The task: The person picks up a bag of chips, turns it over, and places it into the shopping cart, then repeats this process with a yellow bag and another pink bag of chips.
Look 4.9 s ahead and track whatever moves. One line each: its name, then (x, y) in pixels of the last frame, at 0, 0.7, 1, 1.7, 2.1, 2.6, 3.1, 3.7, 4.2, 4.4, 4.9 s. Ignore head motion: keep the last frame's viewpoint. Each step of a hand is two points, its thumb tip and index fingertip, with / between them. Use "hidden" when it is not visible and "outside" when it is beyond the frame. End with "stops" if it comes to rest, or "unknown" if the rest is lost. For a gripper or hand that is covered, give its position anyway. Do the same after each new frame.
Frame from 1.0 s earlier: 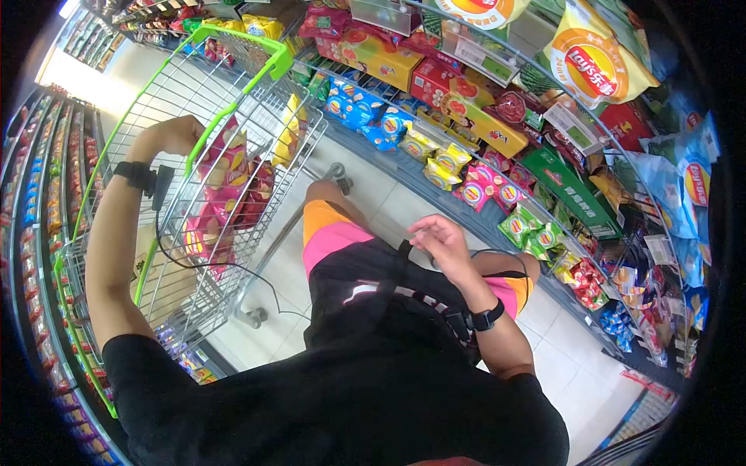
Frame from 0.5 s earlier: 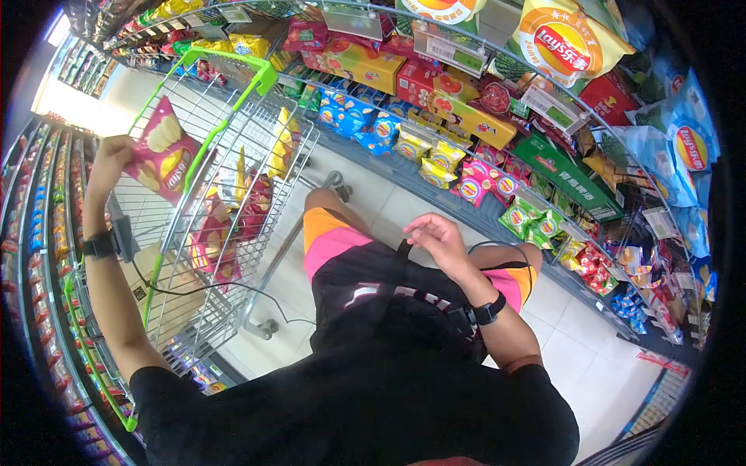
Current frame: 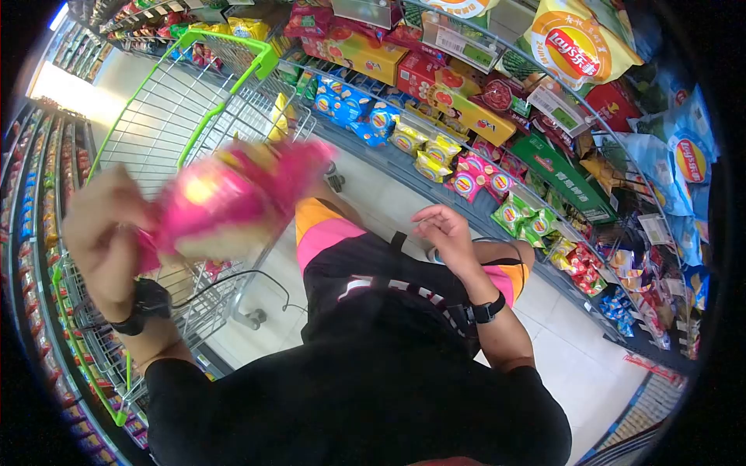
pink bag of Lay's chips: (227, 200) (395, 249) (386, 238) (424, 225) (422, 225) (417, 220) (438, 190) (426, 240) (424, 231) (417, 236) (413, 238)
left hand: (138, 228)/(149, 217) (365, 204)/(388, 196) (355, 212)/(375, 191) (411, 238)/(414, 191) (415, 226)/(407, 191) (408, 213)/(402, 187) (415, 235)/(411, 198) (403, 261)/(415, 222) (407, 245)/(404, 195) (398, 218)/(403, 199) (393, 213)/(401, 209)
right hand: (422, 228)/(418, 217) (406, 283)/(411, 234) (407, 255)/(403, 235) (442, 227)/(443, 215) (438, 235)/(448, 201) (440, 235)/(435, 208) (438, 219)/(454, 191) (450, 236)/(450, 199) (445, 222)/(449, 207) (439, 226)/(438, 211) (457, 221)/(439, 209)

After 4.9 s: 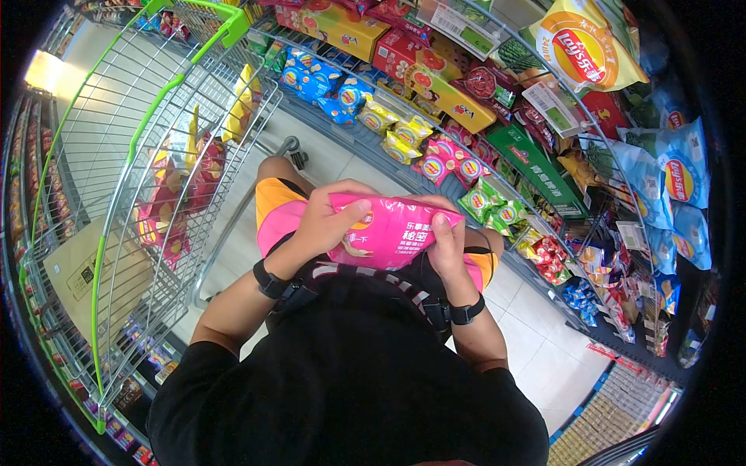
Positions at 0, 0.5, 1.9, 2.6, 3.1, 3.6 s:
pink bag of Lay's chips: (388, 231) (375, 213) (403, 183) (372, 173) (366, 56) (311, 5)
left hand: (367, 203)/(375, 199) (331, 154)/(343, 146) (376, 210)/(373, 165) (358, 182)/(362, 141) (335, 59)/(332, 28) (289, 8)/outside
right hand: (438, 216)/(416, 199) (394, 234)/(393, 205) (402, 209)/(414, 183) (406, 205)/(418, 161) (375, 87)/(388, 63) (316, 21)/(325, 11)

